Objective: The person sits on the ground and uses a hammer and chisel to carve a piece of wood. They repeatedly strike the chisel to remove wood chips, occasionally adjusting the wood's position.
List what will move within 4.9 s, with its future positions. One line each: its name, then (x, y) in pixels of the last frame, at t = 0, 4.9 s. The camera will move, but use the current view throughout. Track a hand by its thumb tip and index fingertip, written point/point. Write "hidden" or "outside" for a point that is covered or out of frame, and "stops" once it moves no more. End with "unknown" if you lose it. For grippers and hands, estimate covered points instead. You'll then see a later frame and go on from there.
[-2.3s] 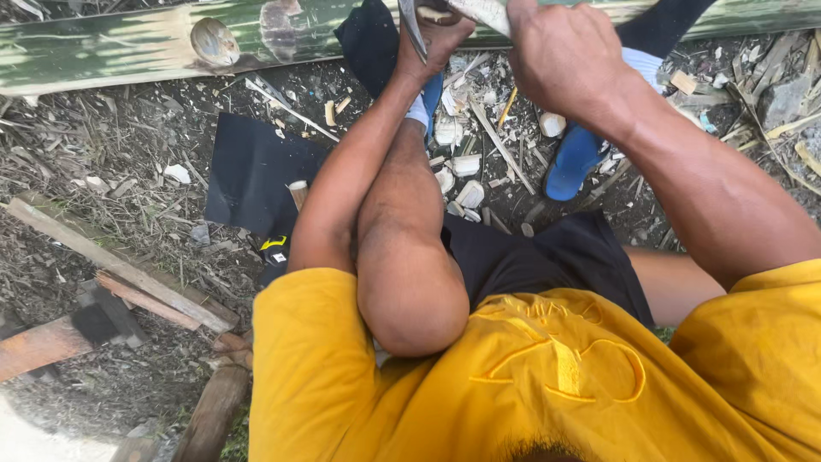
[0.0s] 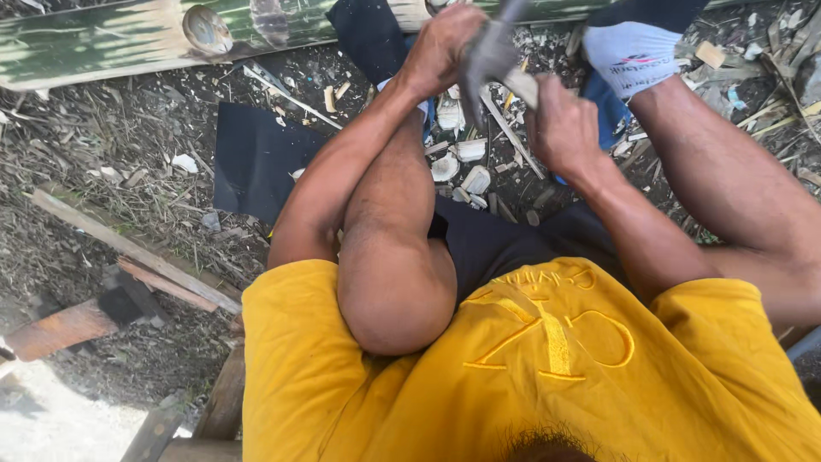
claw hammer with wooden handle: (513, 80) (603, 36)
right hand: (536, 101)/(544, 75) (597, 46)/(583, 43)

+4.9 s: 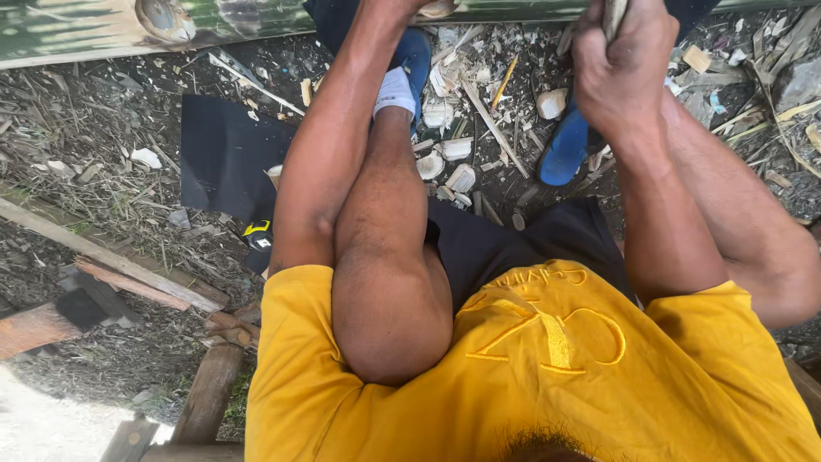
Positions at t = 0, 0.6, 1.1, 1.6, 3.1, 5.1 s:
claw hammer with wooden handle: (614, 15) hidden hidden (490, 5) (574, 39) (471, 25)

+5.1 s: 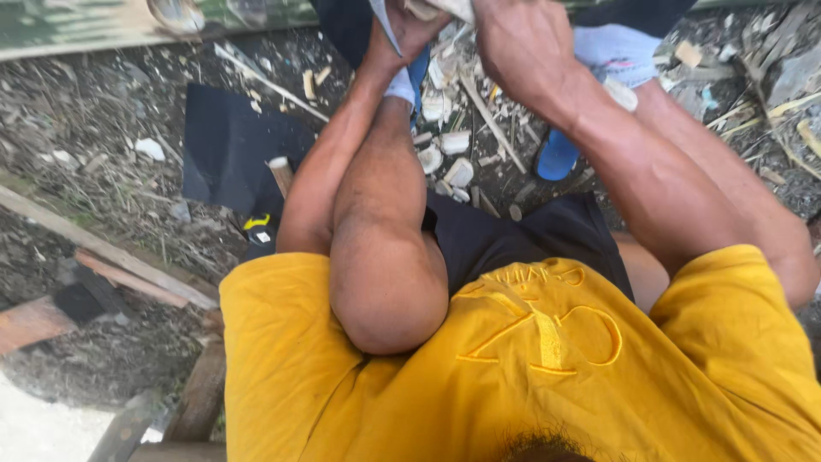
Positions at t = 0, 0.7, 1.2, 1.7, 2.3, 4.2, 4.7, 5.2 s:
claw hammer with wooden handle: (449, 8) (479, 16) (559, 16) (443, 12) (578, 84) (776, 165) (759, 139) (703, 129)
wooden-handled chisel: (423, 9) hidden hidden (401, 14) (467, 96) hidden (474, 9) (465, 10)
left hand: (448, 10)/outside (462, 12)/(454, 18) (421, 5)/(413, 19) (433, 17)/(422, 5) (459, 86)/(479, 81) unknown
right hand: (492, 29)/(488, 13) (504, 57)/(508, 15) (546, 10)/(547, 21) (481, 23)/(473, 7) (556, 103)/(578, 95) (612, 69)/(595, 77) (578, 74)/(605, 81) (568, 116)/(573, 90)

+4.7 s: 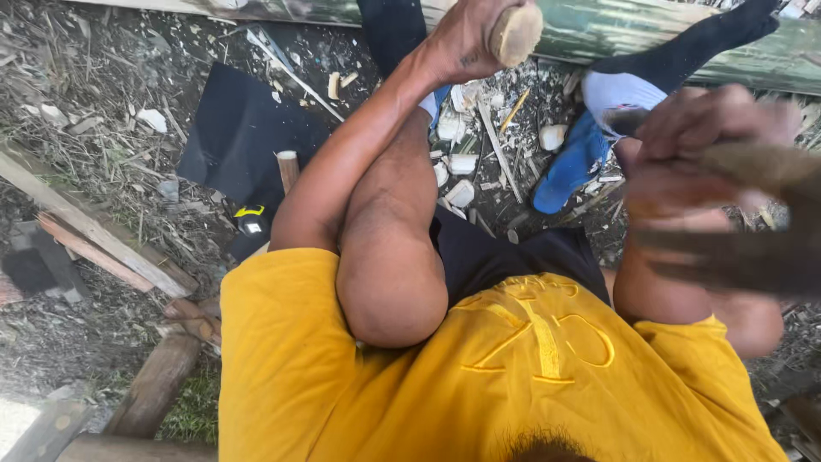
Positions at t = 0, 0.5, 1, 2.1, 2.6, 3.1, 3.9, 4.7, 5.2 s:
claw hammer with wooden handle: (763, 180) (718, 165) (559, 105) (553, 132) (529, 148) (516, 161) (497, 144) (500, 180) (502, 179)
wooden-handled chisel: (509, 33) (501, 33) (478, 68) (483, 116) (461, 82) (467, 83) (465, 75) (470, 82) (467, 84)
left hand: (514, 63)/(521, 7) (507, 58)/(515, 15) (486, 91)/(504, 60) (482, 138)/(498, 136) (467, 100)/(483, 96) (471, 92)/(486, 92) stops
right hand: (612, 103)/(634, 113) (602, 138)/(604, 117) (552, 124)/(545, 128) (549, 147)/(550, 163) (530, 161)/(544, 175) (515, 167)/(536, 174) (497, 167)/(529, 168) (496, 193)/(519, 173) (500, 191)/(522, 168)

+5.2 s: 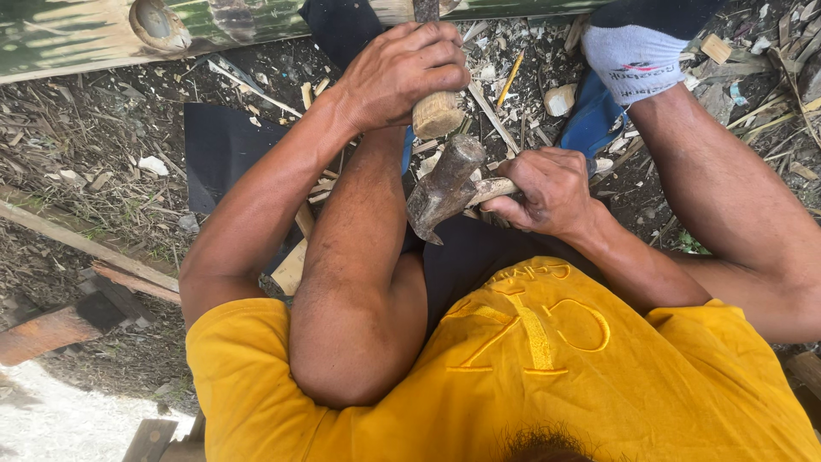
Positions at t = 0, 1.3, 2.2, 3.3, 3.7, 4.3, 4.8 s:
claw hammer with wooden handle: (482, 190) (479, 173) (492, 218) (463, 13) (469, 37) (550, 33) (564, 86)
wooden-handled chisel: (434, 77) (436, 70) (434, 62) (423, 3) (434, 23) (456, 71) (464, 59)
left hand: (443, 90)/(461, 85) (446, 81)/(462, 78) (445, 65)/(450, 40) (455, 28)/outside (439, 30)/outside (446, 55)/(465, 36) unknown
right hand: (480, 206)/(505, 174) (482, 191)/(514, 163) (474, 187)/(520, 161) (473, 53)/(517, 47) (473, 56)/(501, 64) (549, 74)/(546, 101) (558, 113)/(562, 134)

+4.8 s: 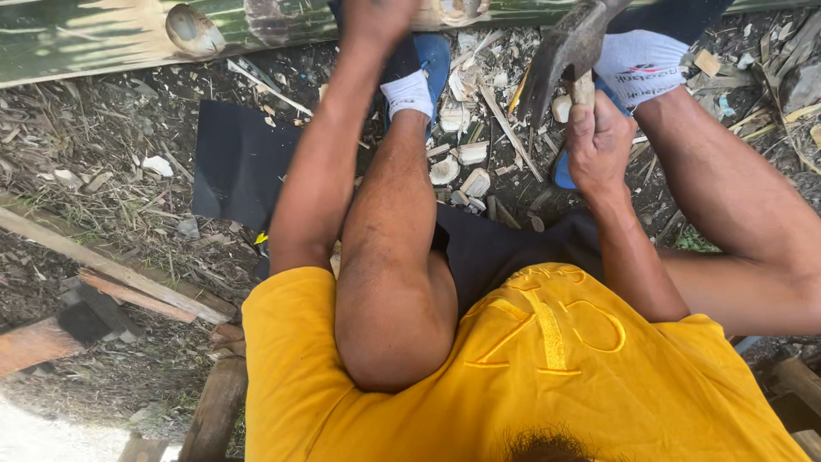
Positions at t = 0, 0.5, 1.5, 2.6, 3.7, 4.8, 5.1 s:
claw hammer with wooden handle: (580, 80) (573, 115) (509, 146) (483, 169) (492, 73) (488, 135) (488, 89)
wooden-handled chisel: (486, 60) (497, 45) (484, 56) (473, 53) hidden (465, 53) (462, 37)
right hand: (577, 102)/(577, 125) (566, 129)/(584, 146) (520, 164)/(559, 160) (500, 181)/(547, 157) (496, 98)/(529, 94) (496, 162)/(540, 150) (483, 118)/(531, 111)

